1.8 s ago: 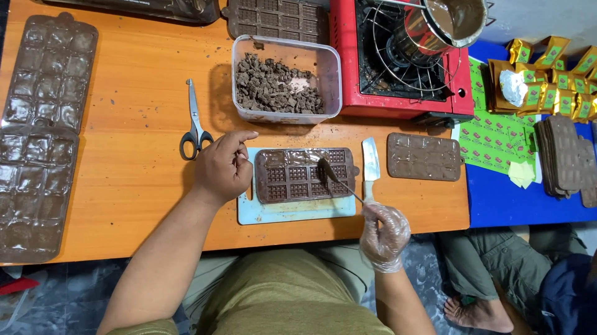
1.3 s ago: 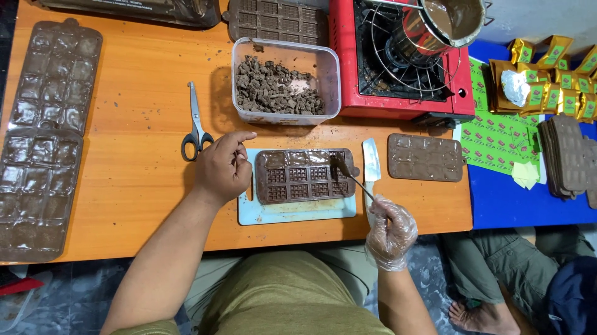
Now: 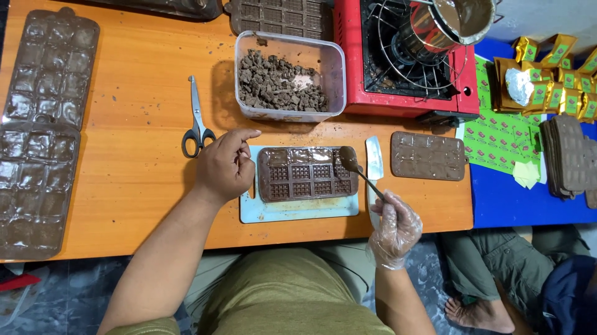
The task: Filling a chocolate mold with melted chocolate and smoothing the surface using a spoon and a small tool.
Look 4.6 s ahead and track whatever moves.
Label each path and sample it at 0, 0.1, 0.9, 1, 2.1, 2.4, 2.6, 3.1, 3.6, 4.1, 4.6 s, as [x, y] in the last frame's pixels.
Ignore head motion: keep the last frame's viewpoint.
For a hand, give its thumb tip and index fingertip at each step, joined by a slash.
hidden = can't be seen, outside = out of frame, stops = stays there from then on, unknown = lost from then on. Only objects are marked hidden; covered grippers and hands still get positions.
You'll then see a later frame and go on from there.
metal spoon: [364, 177] [359, 178] [364, 174] [363, 172] [327, 179] [340, 179] [354, 178] [362, 179] [364, 176] [359, 169] [363, 171]
right hand: [386, 202]/[387, 194] [383, 199]/[384, 193] [400, 195]/[396, 191] [400, 195]/[394, 190] [356, 205]/[348, 203] [372, 206]/[363, 204] [390, 203]/[379, 203] [399, 205]/[388, 203] [403, 201]/[393, 199] [393, 192]/[385, 192] [401, 191]/[391, 190]

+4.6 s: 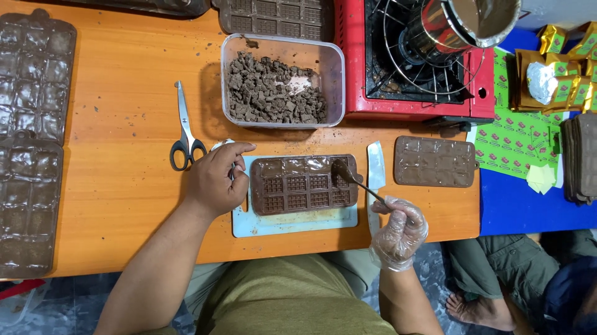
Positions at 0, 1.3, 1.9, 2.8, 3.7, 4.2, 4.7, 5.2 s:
metal spoon: [362, 186] [362, 192] [394, 190] [427, 141] [509, 108] [517, 18] [521, 22] [511, 27]
right hand: [401, 211]/[390, 207] [398, 215]/[392, 214] [453, 215]/[437, 203] [488, 170]/[474, 163] [564, 144]/[562, 136] [577, 28]/[564, 13] [571, 34]/[576, 22] [569, 56]/[568, 47]

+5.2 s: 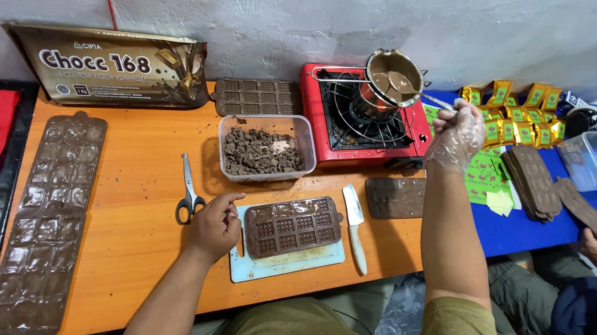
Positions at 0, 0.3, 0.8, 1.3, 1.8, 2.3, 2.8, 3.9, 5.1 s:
metal spoon: [422, 94] [419, 99] [418, 99] [416, 100] [430, 103] [374, 203] [342, 225] [323, 217] [328, 217]
right hand: [465, 107]/[462, 102] [458, 111]/[453, 104] [456, 113]/[452, 108] [454, 118]/[452, 111] [464, 125]/[463, 119] [417, 214]/[419, 213] [368, 242]/[360, 234] [344, 230]/[339, 225] [348, 233]/[347, 230]

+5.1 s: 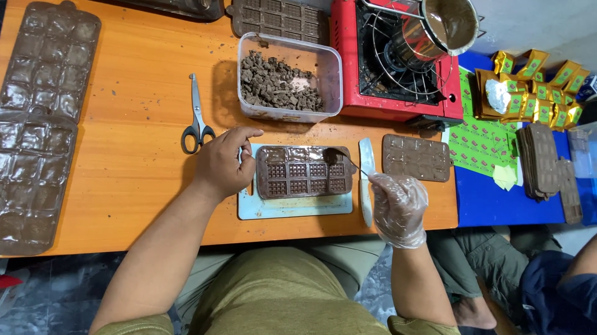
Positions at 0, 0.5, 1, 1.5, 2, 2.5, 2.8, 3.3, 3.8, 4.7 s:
metal spoon: [353, 164] [353, 163] [353, 163] [363, 163] [361, 169] [363, 165] [365, 164] [363, 181] [355, 184] [290, 184]
right hand: [372, 182]/[370, 179] [375, 182]/[371, 179] [375, 182]/[372, 179] [384, 185]/[381, 179] [383, 190]/[380, 186] [387, 192]/[384, 185] [390, 192]/[387, 185] [387, 206]/[383, 202] [380, 210]/[377, 205] [314, 206]/[311, 202]

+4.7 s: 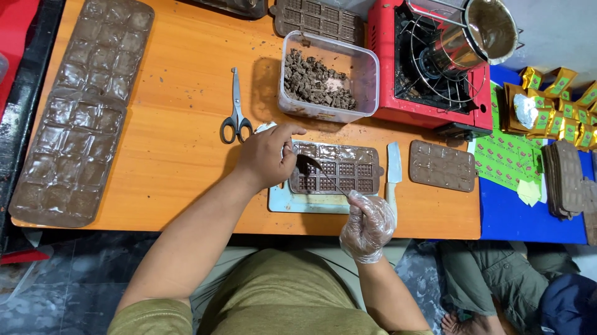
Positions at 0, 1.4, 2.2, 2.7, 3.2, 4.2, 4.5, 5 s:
metal spoon: [329, 179] [337, 196] [388, 169] [549, 63] [539, 29] [536, 13] [516, 7] [522, 19]
right hand: [352, 201]/[348, 197] [363, 223]/[359, 216] [433, 182]/[429, 171] outside/[596, 79] [560, 40]/[562, 30] [577, 1]/[557, 12] outside [547, 2]/[538, 12]

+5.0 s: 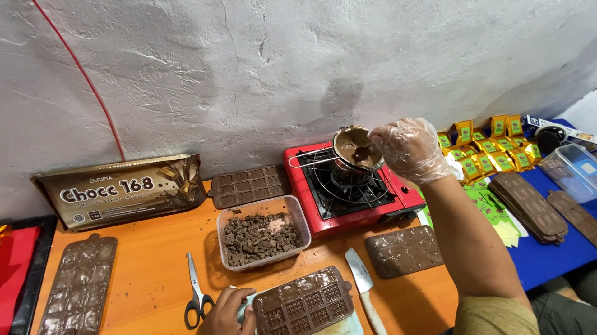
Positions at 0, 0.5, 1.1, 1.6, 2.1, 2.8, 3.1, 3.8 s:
metal spoon: [368, 147] [369, 147] [368, 148] [369, 142] [376, 144] [381, 155] stops
right hand: [374, 134]/[374, 139] [377, 132]/[375, 137] [382, 132]/[381, 136] [382, 132]/[380, 133] [396, 136]/[389, 134] [418, 153]/[413, 153] stops

